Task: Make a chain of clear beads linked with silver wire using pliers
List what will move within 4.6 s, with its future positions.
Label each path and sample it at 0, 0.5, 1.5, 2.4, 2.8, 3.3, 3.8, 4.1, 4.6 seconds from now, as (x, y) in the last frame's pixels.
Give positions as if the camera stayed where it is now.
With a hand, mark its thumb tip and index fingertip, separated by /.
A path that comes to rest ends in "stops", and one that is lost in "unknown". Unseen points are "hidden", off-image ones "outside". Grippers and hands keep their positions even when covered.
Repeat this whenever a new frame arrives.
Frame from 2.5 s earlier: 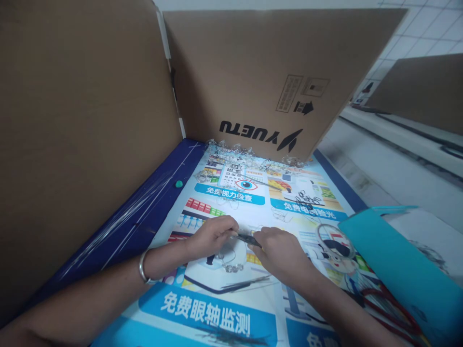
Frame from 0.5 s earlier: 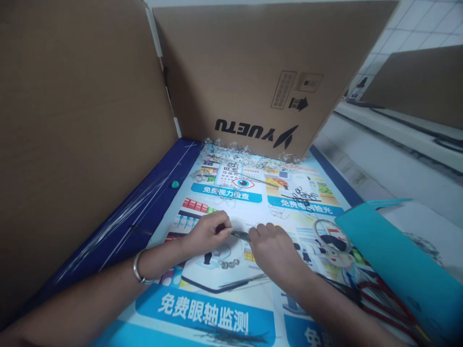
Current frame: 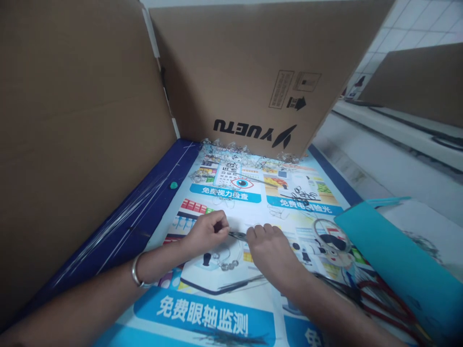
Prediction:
clear bead and silver wire chain: (226, 264) (226, 264) (230, 261) (232, 256) (232, 256) (233, 259) (235, 262) (233, 264) (231, 262)
left hand: (227, 229)/(224, 232) (227, 228)/(223, 231) (228, 229)/(224, 234) (227, 225)/(223, 227) (228, 228)/(225, 232) (229, 233)/(229, 236) (228, 239)/(237, 243) (226, 241)/(237, 247) (229, 231)/(231, 233)

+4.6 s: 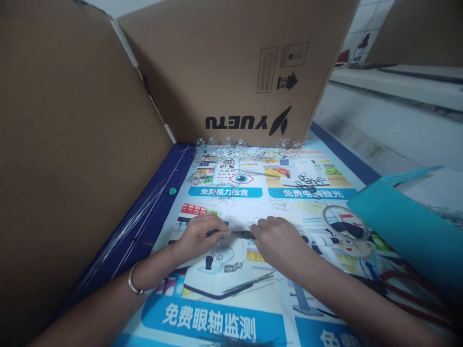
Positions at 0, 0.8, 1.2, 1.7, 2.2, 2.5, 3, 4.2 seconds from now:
black and yellow pliers: (247, 234) (246, 235) (242, 234) (248, 230) (253, 236) (232, 261) (235, 263) (246, 248)
clear bead and silver wire chain: (230, 265) (229, 264) (228, 265) (228, 263) (228, 262) (223, 252) (220, 257) (224, 270)
left hand: (226, 233)/(229, 235) (223, 228)/(224, 232) (224, 228)/(224, 232) (231, 237)/(233, 238) (225, 224)/(226, 230) (223, 221)/(223, 225) (222, 220)/(223, 225) (223, 226)/(224, 230)
right hand: (261, 235)/(260, 239) (263, 236)/(260, 239) (260, 237)/(255, 239) (260, 231)/(260, 234) (259, 238)/(263, 239) (235, 268)/(241, 260) (243, 263)/(239, 263) (249, 250)/(253, 252)

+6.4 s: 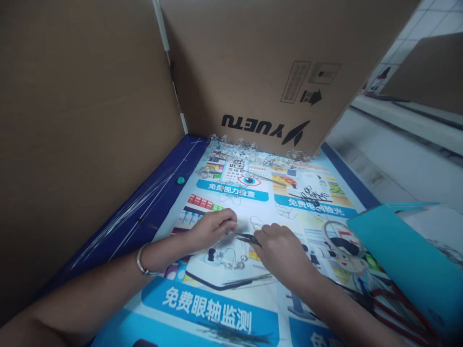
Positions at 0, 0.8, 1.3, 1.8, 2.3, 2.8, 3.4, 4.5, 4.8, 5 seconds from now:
left hand: (233, 223)/(235, 230) (233, 222)/(234, 228) (233, 220)/(232, 227) (233, 221)/(232, 226) (232, 222)/(232, 228) (233, 222)/(233, 229) (232, 219)/(232, 226) (231, 213)/(228, 218) stops

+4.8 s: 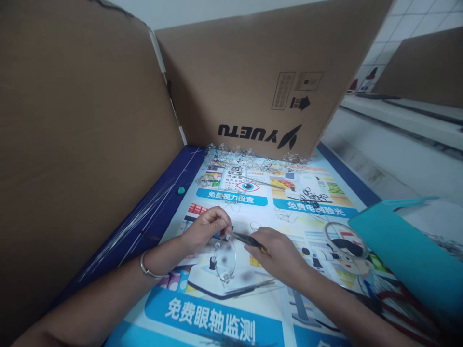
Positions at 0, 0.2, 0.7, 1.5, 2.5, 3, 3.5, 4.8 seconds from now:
black and yellow pliers: (248, 240) (248, 241) (247, 245) (256, 235) (281, 232) (275, 227) (260, 228) (260, 226)
clear bead and silver wire chain: (225, 270) (225, 270) (226, 272) (232, 256) (233, 262) (232, 263) (232, 267) (232, 269)
left hand: (227, 222)/(225, 226) (228, 222)/(226, 226) (230, 225)/(227, 230) (228, 218)/(226, 223) (229, 225)/(228, 230) (230, 224)/(229, 229) (235, 229)/(233, 232) (235, 233)/(235, 239)
right hand: (248, 246)/(252, 251) (247, 246)/(252, 252) (247, 251)/(251, 256) (255, 239)/(261, 244) (284, 235)/(289, 234) (278, 229)/(283, 233) (265, 231)/(270, 234) (271, 228)/(267, 227)

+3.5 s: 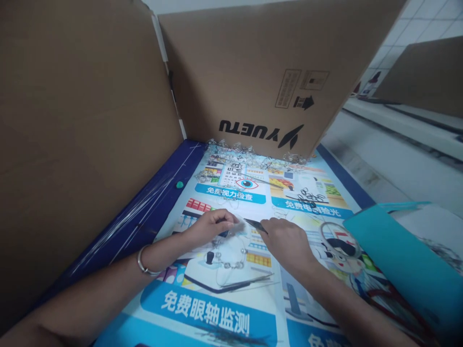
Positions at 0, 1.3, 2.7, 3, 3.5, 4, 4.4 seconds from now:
black and yellow pliers: (258, 226) (258, 223) (254, 231) (256, 227) (260, 225) (249, 236) (247, 238)
left hand: (233, 225)/(231, 228) (234, 229)/(232, 235) (236, 233)/(234, 238) (236, 233)/(234, 237) (232, 227)/(230, 232) stops
right hand: (263, 228)/(267, 232) (269, 225)/(264, 224) (253, 235)/(257, 238) (264, 227)/(263, 230) (264, 226)/(263, 228) (253, 235)/(255, 241) (253, 239)/(252, 241)

